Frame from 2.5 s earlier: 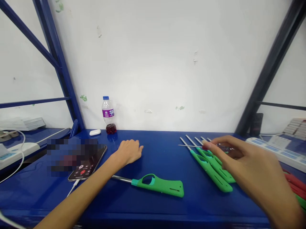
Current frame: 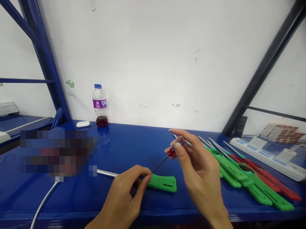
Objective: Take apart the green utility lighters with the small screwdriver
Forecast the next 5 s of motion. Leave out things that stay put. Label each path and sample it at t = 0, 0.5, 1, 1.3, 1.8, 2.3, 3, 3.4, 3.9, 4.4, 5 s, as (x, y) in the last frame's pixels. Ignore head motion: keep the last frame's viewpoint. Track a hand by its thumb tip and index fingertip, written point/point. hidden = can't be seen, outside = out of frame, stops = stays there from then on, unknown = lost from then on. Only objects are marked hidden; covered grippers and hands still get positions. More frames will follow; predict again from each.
small screwdriver with red and purple handle: (171, 153) (171, 152) (169, 152) (169, 152) (168, 153) (173, 157) (188, 162) (187, 160) (182, 165) (188, 169) (185, 168)
green utility lighter: (156, 182) (156, 182) (156, 182) (156, 182) (156, 182) (156, 182) (151, 177) (152, 177) (158, 177) (150, 177) (145, 185)
left hand: (149, 175)/(153, 177) (149, 175)/(153, 177) (148, 172)/(151, 174) (148, 171)/(150, 173) (145, 169)/(150, 176) (156, 174)/(159, 181) (170, 177)/(174, 185) (169, 175)/(172, 184) (176, 190)/(181, 179) (174, 189)/(171, 192) (160, 191)/(173, 184)
right hand: (177, 145)/(172, 132) (177, 145)/(172, 132) (176, 148)/(168, 134) (177, 146)/(169, 134) (175, 147)/(167, 137) (175, 153)/(170, 144) (189, 154)/(181, 155) (186, 153)/(176, 148) (175, 155)/(171, 149) (183, 163)/(184, 162) (183, 166)/(175, 161)

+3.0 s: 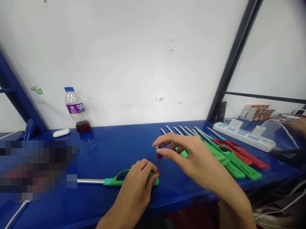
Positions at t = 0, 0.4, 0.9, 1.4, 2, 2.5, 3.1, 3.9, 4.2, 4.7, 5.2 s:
small screwdriver with red and purple handle: (160, 156) (159, 154) (158, 159) (161, 162) (157, 162) (150, 157) (149, 159) (151, 160) (154, 159) (155, 159) (152, 162)
green utility lighter: (125, 178) (125, 178) (129, 177) (124, 178) (120, 187) (131, 187) (133, 185) (133, 185) (133, 185) (128, 187) (118, 189)
left hand: (153, 172)/(157, 179) (152, 171)/(155, 178) (158, 184)/(163, 172) (158, 183)/(155, 187) (144, 188)/(156, 178) (142, 186)/(152, 174) (142, 187)/(152, 175) (142, 187)/(152, 175) (141, 188)/(153, 176) (142, 188)/(152, 175) (126, 207)/(160, 178)
right hand: (161, 148)/(153, 150) (159, 147)/(147, 144) (152, 151)/(147, 145) (157, 158)/(158, 156) (156, 160)/(147, 157) (148, 153)/(142, 147) (152, 151)/(135, 143) (151, 147)/(144, 154) (141, 150)/(161, 155) (151, 139)/(165, 155) (143, 139)/(163, 158)

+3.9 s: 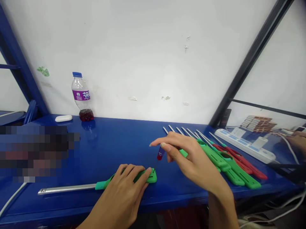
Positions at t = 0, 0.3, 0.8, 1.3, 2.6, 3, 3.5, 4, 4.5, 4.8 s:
small screwdriver with red and purple handle: (160, 156) (161, 155) (162, 155) (160, 158) (163, 159) (162, 159) (163, 157) (162, 159) (164, 163) (161, 163)
green utility lighter: (134, 179) (134, 178) (128, 180) (118, 181) (120, 180) (120, 179) stops
left hand: (142, 182)/(154, 171) (142, 182)/(154, 172) (143, 183)/(153, 171) (125, 199)/(161, 175) (124, 196)/(160, 175) (137, 184)/(157, 178) (138, 183)/(156, 179) (137, 184)/(157, 179) (135, 185)/(158, 179) (135, 187)/(157, 180)
right hand: (161, 143)/(152, 149) (149, 145)/(169, 152) (160, 135)/(172, 153) (153, 134)/(171, 155) (163, 145)/(158, 158) (159, 149)/(161, 148) (153, 144)/(167, 151) (163, 147)/(160, 152) (164, 151)/(159, 163) (161, 152)/(157, 159)

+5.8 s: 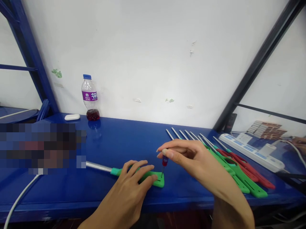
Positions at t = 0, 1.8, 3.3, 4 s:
small screwdriver with red and purple handle: (165, 162) (168, 158) (169, 153) (139, 147)
green utility lighter: (141, 176) (153, 160) (160, 162) (160, 162)
left hand: (143, 182)/(159, 179) (154, 186)/(162, 170) (145, 185)/(155, 172) (143, 186)/(155, 175)
right hand: (161, 150)/(157, 154) (165, 152)/(159, 152) (170, 143)/(167, 145) (152, 149)/(149, 148)

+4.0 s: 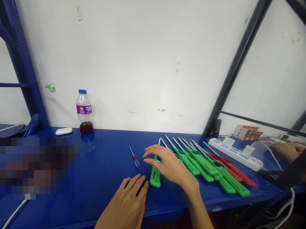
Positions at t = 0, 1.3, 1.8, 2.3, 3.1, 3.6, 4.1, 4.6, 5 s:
green utility lighter: (155, 173) (152, 165) (146, 165) (147, 168) stops
green utility lighter: (177, 159) (163, 157) (162, 158) (160, 162) stops
green utility lighter: (188, 163) (173, 155) (172, 156) stops
green utility lighter: (199, 167) (183, 161) (183, 163) (181, 158) (183, 162) (188, 166) stops
green utility lighter: (205, 163) (186, 157) (187, 158) (188, 156) (185, 156) (186, 161) stops
green utility lighter: (209, 167) (196, 169) (199, 171) (202, 170) (197, 162) (199, 168) stops
green utility lighter: (224, 183) (224, 183) (221, 178) (218, 173) (212, 181) stops
green utility lighter: (233, 181) (233, 181) (233, 181) (231, 177) (219, 177) stops
red utility lighter: (230, 172) (230, 172) (230, 172) (226, 166) (212, 158) (222, 169) stops
red utility lighter: (240, 174) (240, 174) (240, 174) (235, 164) (221, 159) (229, 167) stops
left hand: (140, 199)/(151, 186) (193, 186)/(187, 166) (178, 187)/(177, 168) (207, 186)/(198, 165) (204, 178)/(201, 165) (143, 166)/(140, 156) (119, 176)/(120, 165) (117, 176)/(119, 166) (117, 171)/(113, 156)
right hand: (148, 159)/(144, 159) (184, 159)/(184, 152) (188, 152)/(187, 149) (225, 158)/(223, 159) (208, 154)/(210, 157) (247, 155)/(238, 163) (247, 157)/(242, 164) (251, 159)/(246, 164) (253, 161)/(259, 164)

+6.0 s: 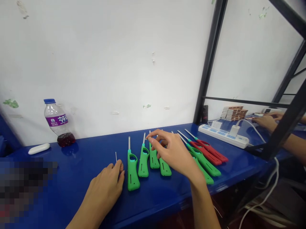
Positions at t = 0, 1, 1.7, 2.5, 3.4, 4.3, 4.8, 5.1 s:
small screwdriver with red and purple handle: (116, 159) (161, 139) (148, 146) (133, 151) (126, 158) (126, 157) (128, 156) (128, 154)
green utility lighter: (132, 171) (133, 172) (108, 192) (107, 193) (109, 192) stops
left hand: (120, 169)/(122, 173) (125, 184)/(140, 172) (112, 195)/(125, 179) (114, 192)/(123, 181) stops
right hand: (150, 138)/(146, 142) (153, 140)/(153, 147) (136, 149)/(139, 155) (124, 152)/(124, 154) (125, 148)/(117, 150) (126, 148)/(122, 145) (127, 148)/(122, 143) (123, 152)/(122, 147)

